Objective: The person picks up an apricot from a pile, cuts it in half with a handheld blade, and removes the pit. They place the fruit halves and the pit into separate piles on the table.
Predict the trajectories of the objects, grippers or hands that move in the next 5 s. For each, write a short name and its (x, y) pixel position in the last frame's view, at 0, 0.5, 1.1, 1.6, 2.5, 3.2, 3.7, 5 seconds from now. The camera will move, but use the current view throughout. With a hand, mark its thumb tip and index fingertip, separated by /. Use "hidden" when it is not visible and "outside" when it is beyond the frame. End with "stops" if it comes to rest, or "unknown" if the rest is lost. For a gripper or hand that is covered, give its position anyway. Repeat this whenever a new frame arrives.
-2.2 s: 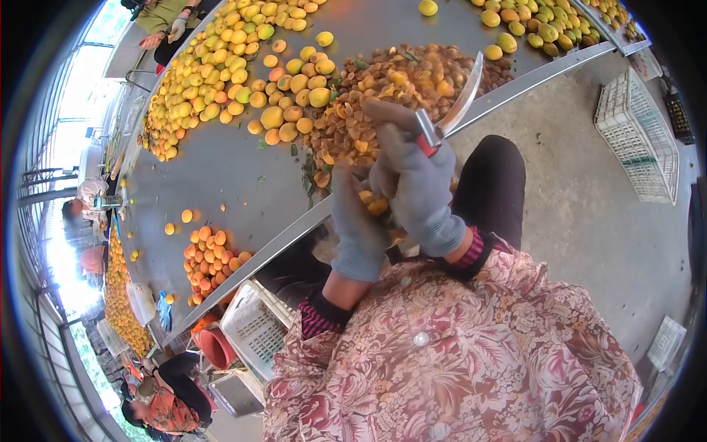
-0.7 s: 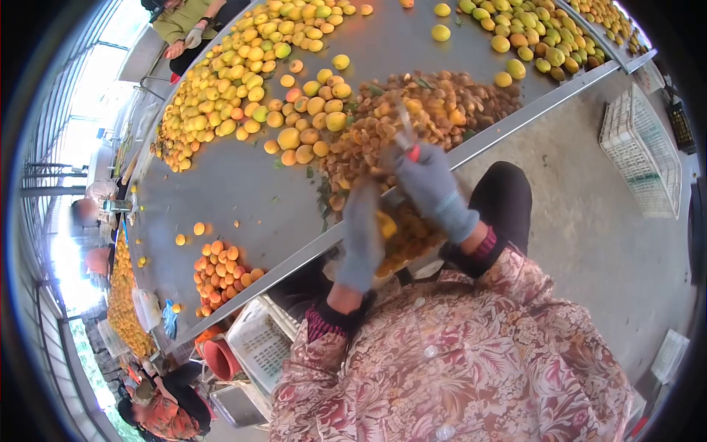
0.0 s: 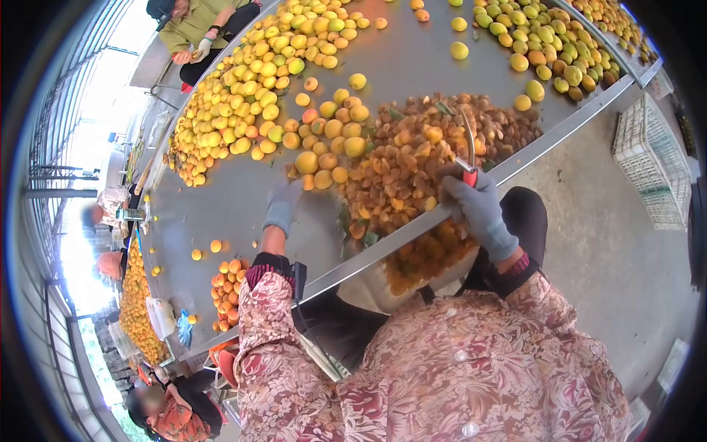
red-handled curved knife: (471, 164) (470, 166) (409, 272) (386, 196) (400, 222) (428, 183) (476, 196) (410, 291)
small orange apricot: (306, 181) (317, 194) (312, 254) (319, 254) (345, 271) (327, 278) (375, 293) (343, 284)
yellow-orange apricot: hidden hidden (298, 247) (281, 276) stops
left hand: (298, 182)/(290, 169) (319, 200)/(312, 186) (300, 255)/(319, 219) (312, 249)/(332, 219) (323, 271)/(344, 242) (316, 276)/(323, 240) (363, 286)/(376, 247) (338, 282)/(335, 241)
right hand: (449, 178)/(440, 175) (449, 177)/(440, 176) (390, 295)/(384, 281) (363, 219)/(364, 215) (385, 238)/(385, 220) (420, 197)/(427, 191) (463, 190)/(398, 182) (410, 312)/(416, 308)

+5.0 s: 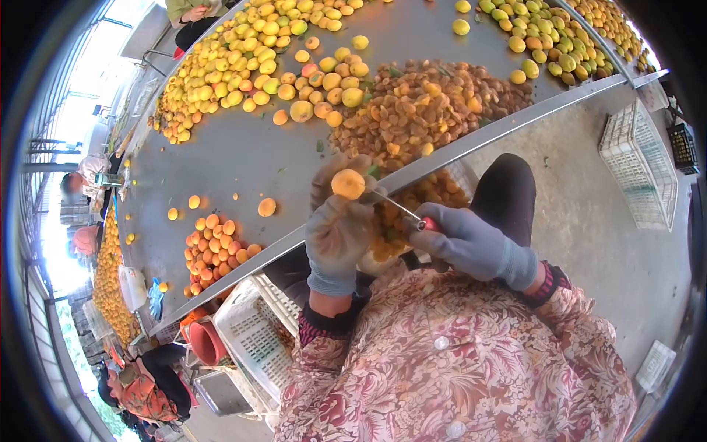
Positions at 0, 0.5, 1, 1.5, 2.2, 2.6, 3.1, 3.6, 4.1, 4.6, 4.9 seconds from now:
red-handled curved knife: (413, 217) (416, 217) (401, 205) (403, 205) (422, 211) (423, 204) (419, 205) (453, 188) (421, 164) (424, 145) (443, 173)
small orange apricot: (348, 185) (355, 188) (367, 177) (371, 179) (393, 189) (398, 187) (397, 180) (380, 179) (370, 176) (360, 174) (359, 193)
left hand: (336, 199)/(336, 157) (348, 198)/(344, 162) (353, 183)/(380, 161) (355, 181)/(388, 166) (380, 179)/(402, 168) (386, 188)/(409, 172) (379, 176)/(417, 178) (364, 176)/(399, 184) (406, 197)/(399, 179) (335, 155)/(371, 153) (335, 181)/(369, 169)
right hand: (414, 238)/(418, 239) (415, 237)/(423, 248) (399, 222)/(409, 222) (401, 224)/(412, 224) (420, 226)/(428, 226) (418, 222)/(431, 226) (414, 218)/(429, 218) (427, 214)/(429, 215) (409, 171)/(402, 183) (420, 147)/(398, 182) (431, 175)/(419, 181)

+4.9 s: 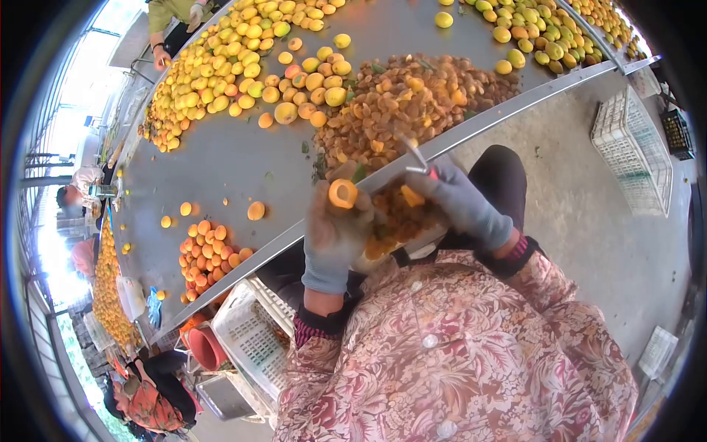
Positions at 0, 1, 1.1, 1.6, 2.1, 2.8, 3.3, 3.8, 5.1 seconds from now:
red-handled curved knife: (426, 168) (459, 109) (438, 120) (470, 109) (453, 121) (463, 128) (466, 86) (412, 102) (411, 124)
small orange apricot: (342, 193) (385, 196) (386, 196) (377, 183) (388, 196) (403, 190) (390, 161) (371, 150) hidden
left hand: (317, 182)/(351, 168) (367, 170)/(401, 175) (372, 168)/(401, 172) (358, 166)/(389, 171) (385, 170)/(399, 167) (399, 169)/(403, 166) (373, 140)/(388, 142) (346, 128)/(386, 133) (263, 206)/(256, 194)
right hand: (414, 171)/(403, 177) (414, 112)/(386, 96) (398, 121)/(372, 106) (436, 98)/(408, 84) (412, 113)/(395, 100) (418, 119)/(405, 98) (423, 76)/(410, 63) (388, 120)/(380, 120) (392, 140)/(393, 141)

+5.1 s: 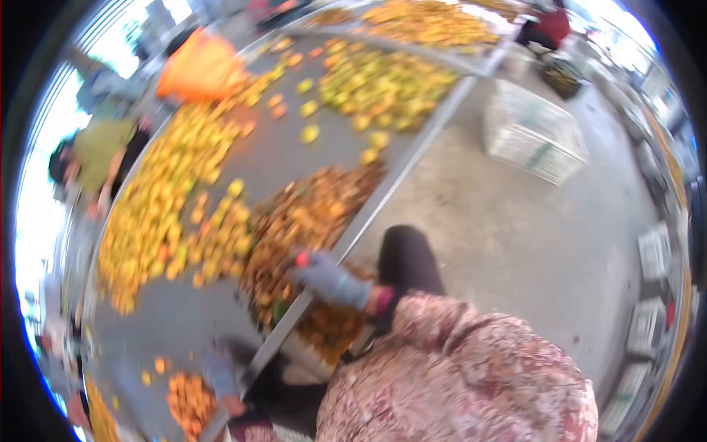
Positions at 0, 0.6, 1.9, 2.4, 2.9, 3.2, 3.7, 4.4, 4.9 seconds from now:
red-handled curved knife: (302, 257) (303, 316) (313, 346) (316, 351) (306, 341) (306, 337) (307, 331) (308, 331) (312, 327)
yellow-orange apricot: hidden (229, 336) (242, 350) (252, 353) (253, 340) (261, 332) (259, 325) (259, 325) (265, 320)
left hand: (223, 352)/(214, 343) (221, 336)/(226, 302) (236, 349)/(243, 314) (245, 337)/(266, 326) (237, 326)/(266, 319) (255, 320)/(273, 311) (245, 320)/(282, 297) (248, 320)/(279, 305) (249, 313)/(284, 297)
right hand: (292, 277)/(293, 276) (301, 331)/(301, 334) (323, 363)/(324, 340) (320, 366)/(336, 352) (310, 354)/(321, 358) (310, 351)/(319, 348) (305, 346)/(317, 347) (313, 347)/(320, 335) (319, 343)/(324, 326)

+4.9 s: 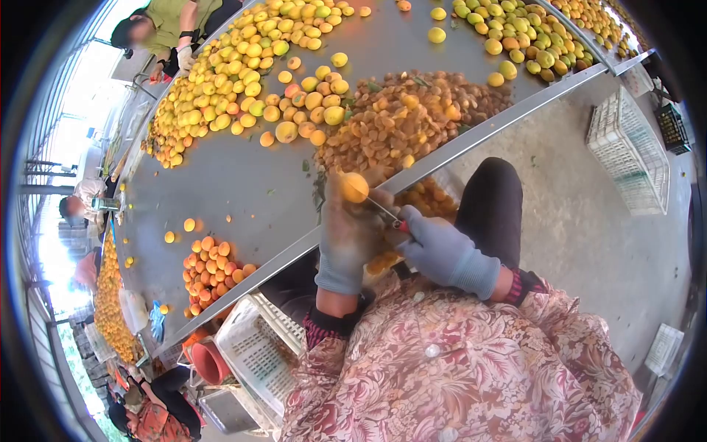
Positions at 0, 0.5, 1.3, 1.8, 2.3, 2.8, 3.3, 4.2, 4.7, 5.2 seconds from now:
red-handled curved knife: (393, 219) (400, 221) (404, 220) (404, 211) (399, 216) (400, 176) (372, 189) (425, 165) (407, 180) (378, 161)
yellow-orange apricot: (353, 188) (362, 189) (372, 190) (382, 188) (372, 186) hidden hidden (364, 216) (363, 212) (347, 194)
left hand: (328, 178)/(376, 174) (339, 180)/(379, 171) (346, 183)/(389, 176) (359, 181)/(399, 178) (346, 177)/(392, 193) (365, 187)/(370, 185) (372, 180)/(374, 185) (348, 193)/(378, 200) (338, 192)/(360, 196) (338, 167)/(357, 175)
right hand: (395, 240)/(406, 223) (405, 244)/(415, 224) (405, 239)/(419, 226) (403, 233)/(418, 222) (401, 236)/(410, 219) (387, 183)/(385, 196) (361, 193)/(382, 193) (425, 160)/(394, 171) (388, 205)/(383, 204) (363, 186)/(358, 181)

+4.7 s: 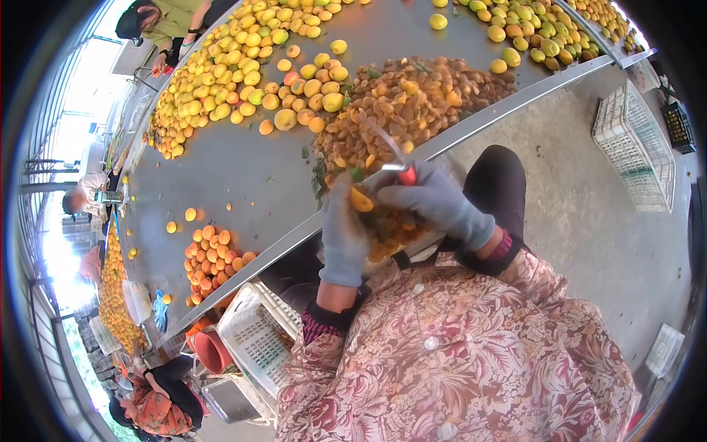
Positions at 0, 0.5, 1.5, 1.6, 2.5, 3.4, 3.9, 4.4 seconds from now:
red-handled curved knife: (403, 166) (374, 146) (388, 106) (399, 126) (465, 82) (394, 104) (483, 140) (473, 150)
yellow-orange apricot: (360, 199) (343, 180) (340, 193) (382, 135) (365, 181) (377, 182) hidden hidden
large yellow apricot: (333, 102) (333, 102) (333, 102) (333, 102) (333, 102) (333, 102) (333, 102) (321, 92)
left hand: (335, 178)/(357, 182) (333, 153)/(353, 161) (329, 174)/(356, 178) (367, 192)/(363, 182) (377, 185)/(369, 164) (383, 191)/(377, 170) (311, 125)/(311, 110) (325, 106)/(320, 81)
right hand: (383, 191)/(378, 190) (358, 172)/(354, 167) (366, 120)/(362, 125) (387, 102)/(369, 120) (436, 70)/(403, 61) (379, 121)/(382, 114) (466, 150)/(459, 149) (457, 159)/(452, 160)

